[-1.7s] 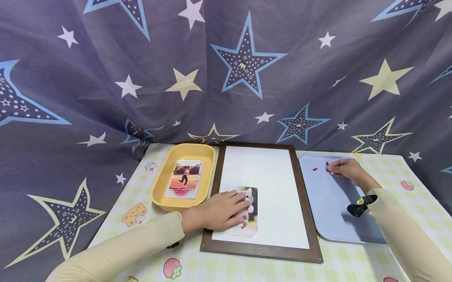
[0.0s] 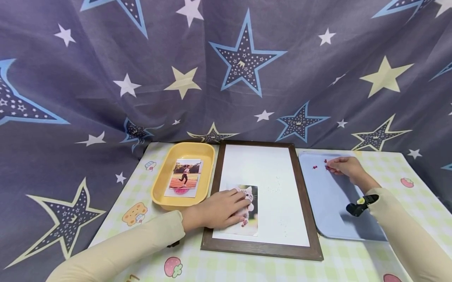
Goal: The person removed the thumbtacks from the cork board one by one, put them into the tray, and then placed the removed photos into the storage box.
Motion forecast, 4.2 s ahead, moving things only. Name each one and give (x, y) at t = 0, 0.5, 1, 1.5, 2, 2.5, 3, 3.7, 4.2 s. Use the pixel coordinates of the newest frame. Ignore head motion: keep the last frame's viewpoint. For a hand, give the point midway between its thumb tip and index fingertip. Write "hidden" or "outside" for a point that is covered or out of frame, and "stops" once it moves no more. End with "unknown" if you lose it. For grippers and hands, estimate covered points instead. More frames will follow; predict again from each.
right hand: (320, 164) (315, 159) (294, 158) (269, 170) (254, 175) (250, 176) (249, 178) stops

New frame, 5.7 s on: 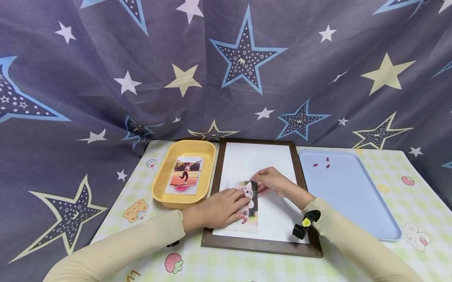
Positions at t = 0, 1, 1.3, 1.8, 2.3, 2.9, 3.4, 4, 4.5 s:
left hand: (242, 206) (242, 205) (242, 204) (242, 200) (234, 180) (189, 145) (164, 145) (160, 155) (161, 158)
right hand: (246, 180) (246, 187) (246, 185) (245, 187) stops

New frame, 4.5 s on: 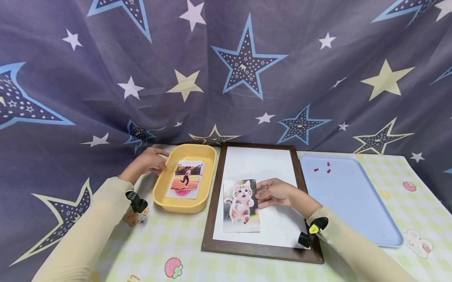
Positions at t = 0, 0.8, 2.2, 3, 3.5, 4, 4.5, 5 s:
kitten photo: (241, 205) (240, 200) (218, 171) (204, 168) (201, 169) (197, 170) (192, 175) (190, 175)
right hand: (248, 193) (248, 186) (229, 161) (214, 157) (208, 157) (202, 159) (197, 163) (197, 164)

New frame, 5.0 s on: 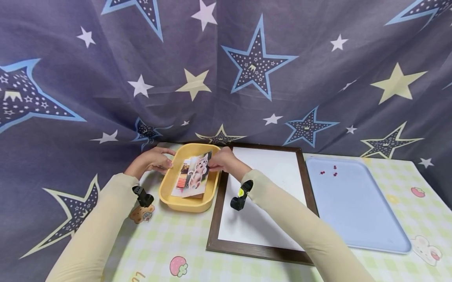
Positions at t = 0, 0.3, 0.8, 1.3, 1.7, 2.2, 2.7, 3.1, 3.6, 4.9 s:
kitten photo: (196, 174) (195, 175) (192, 176) (190, 178) (188, 179) (188, 180) (188, 181) stops

